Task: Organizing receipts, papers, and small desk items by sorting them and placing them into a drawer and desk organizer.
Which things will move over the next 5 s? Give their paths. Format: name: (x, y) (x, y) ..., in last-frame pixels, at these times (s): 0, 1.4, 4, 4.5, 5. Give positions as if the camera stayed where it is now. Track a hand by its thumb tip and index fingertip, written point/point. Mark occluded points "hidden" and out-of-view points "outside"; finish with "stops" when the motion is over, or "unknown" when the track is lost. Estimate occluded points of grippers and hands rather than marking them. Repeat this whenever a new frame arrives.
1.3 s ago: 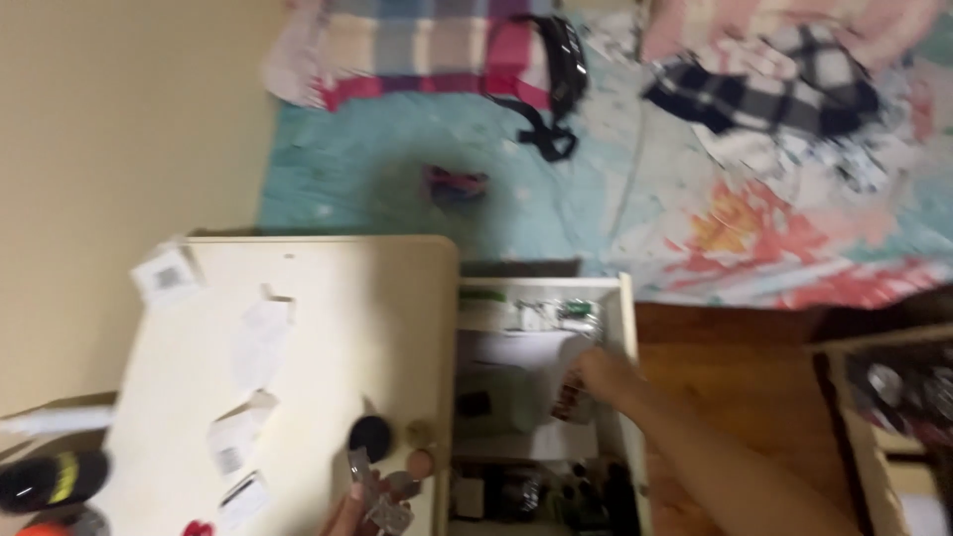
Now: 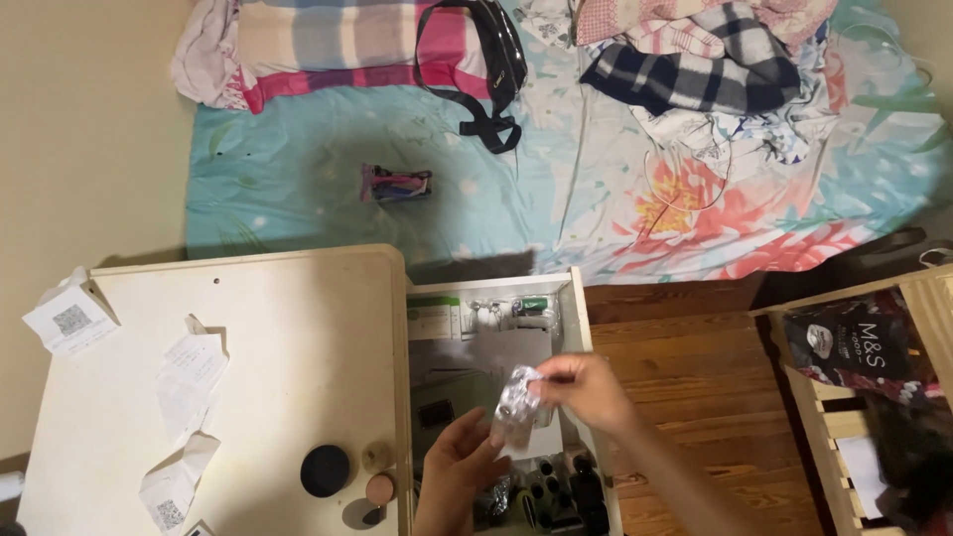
silver pill blister pack: (517, 405) (537, 377) stops
small pink-capped cosmetic bottle: (380, 488) (380, 488) (382, 495) (397, 477) hidden
left hand: (499, 436)/(483, 412) (460, 481)/(455, 468) outside unknown
right hand: (533, 388)/(529, 386) (566, 341)/(540, 334) (389, 495)/(382, 500) (408, 472)/(392, 481) (539, 411)/(541, 424)

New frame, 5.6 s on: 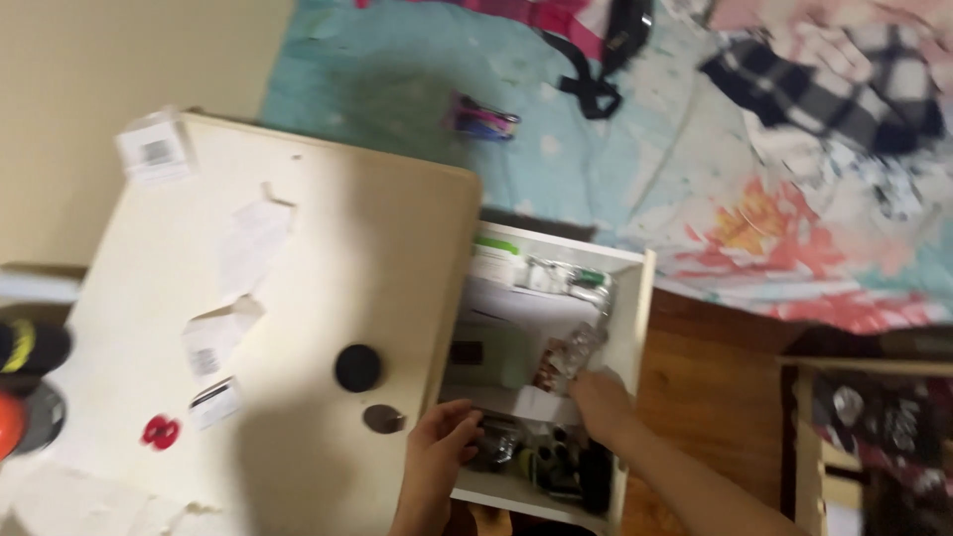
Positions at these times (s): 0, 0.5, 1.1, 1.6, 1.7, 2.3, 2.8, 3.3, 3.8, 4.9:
round black jar: (357, 368) (357, 368) (357, 368) (360, 365) (362, 368) (369, 382) (447, 393) (511, 429) (544, 319) (464, 303)
small brown round disc: (383, 418) (383, 418) (383, 417) (383, 416) (385, 417) (424, 380) (459, 391) (520, 425) (547, 322) hidden
left hand: (471, 421)/(471, 405) (498, 419)/(501, 408) (411, 417)/(409, 403) (356, 400)/(363, 380) (353, 401)/(367, 389) (377, 413)/(374, 410) (441, 431)/(448, 422) (506, 464)/(506, 457) (511, 338)/(525, 332) (424, 403)/(420, 373)
right hand: (582, 398)/(576, 404) (595, 407)/(567, 394) (547, 374)/(532, 344) (406, 429)/(377, 422) (406, 425)/(389, 426) (428, 392)/(421, 392) (465, 411)/(456, 403) (522, 419)/(518, 414) (557, 328)/(557, 311) (461, 307)/(469, 305)

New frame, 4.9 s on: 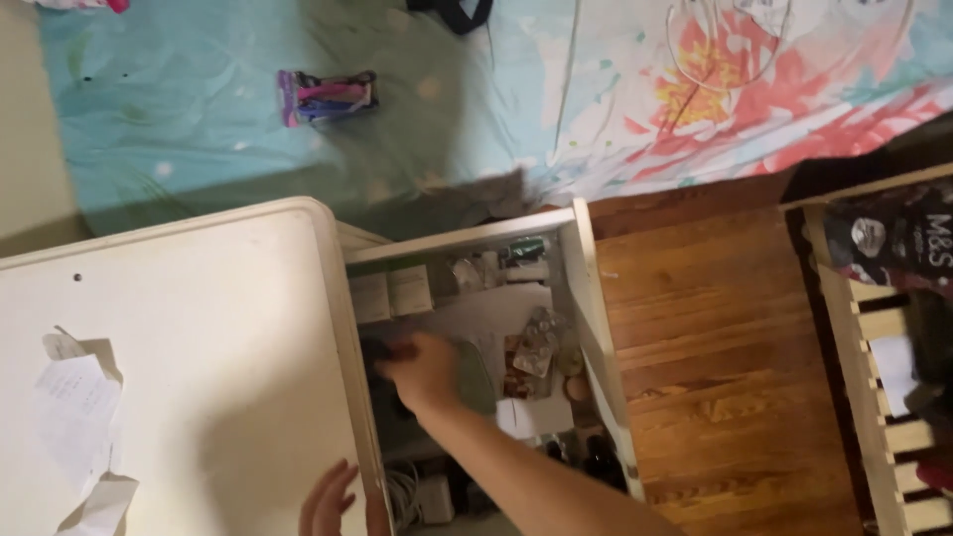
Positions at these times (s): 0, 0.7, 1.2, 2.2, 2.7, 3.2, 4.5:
left hand: (373, 501)/(354, 468) (333, 524)/(318, 505) outside outside outside outside outside
right hand: (375, 364)/(385, 353) (326, 382)/(320, 377) (454, 402)/(445, 396) outside outside outside outside

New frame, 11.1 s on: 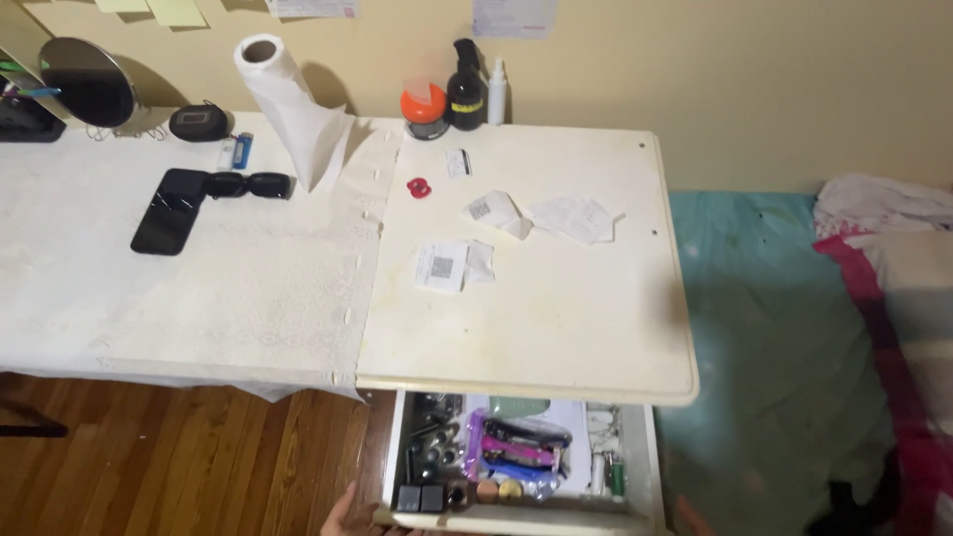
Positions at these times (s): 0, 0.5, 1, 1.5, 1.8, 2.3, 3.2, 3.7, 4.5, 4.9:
white drawer: (521, 462) (528, 397) hidden hidden hidden hidden hidden hidden hidden hidden
folded receipt with large QR code: (447, 266) (447, 266) (447, 266) (466, 256) (461, 251) (457, 232) (386, 199) (369, 177) (328, 173) (195, 204)
left hand: (352, 478)/(384, 505) (374, 347)/(401, 384) (418, 389)/(396, 389) (486, 286)/(455, 235) (449, 257)/(453, 226) (443, 201)/(443, 206) (388, 167)/(402, 181) (389, 133)/(399, 164) (346, 203)/(350, 182) (110, 198)/(240, 148)

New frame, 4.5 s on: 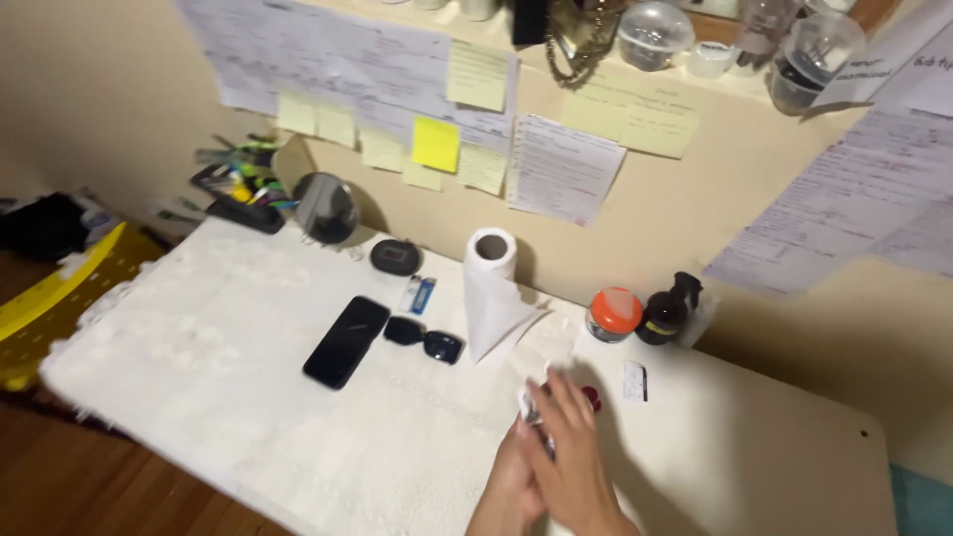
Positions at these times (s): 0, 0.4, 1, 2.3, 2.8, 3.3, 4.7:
folded receipt with large QR code: (536, 412) (459, 477) (224, 454) hidden hidden hidden hidden
left hand: (535, 433)/(545, 410) (352, 434)/(481, 402) (138, 487)/(185, 470) unknown
right hand: (525, 425)/(528, 381) (388, 505)/(395, 493) (96, 506)/(93, 488) (227, 331)/(234, 332) (151, 345)/(161, 342) outside/(12, 242) (243, 273)/(256, 259)

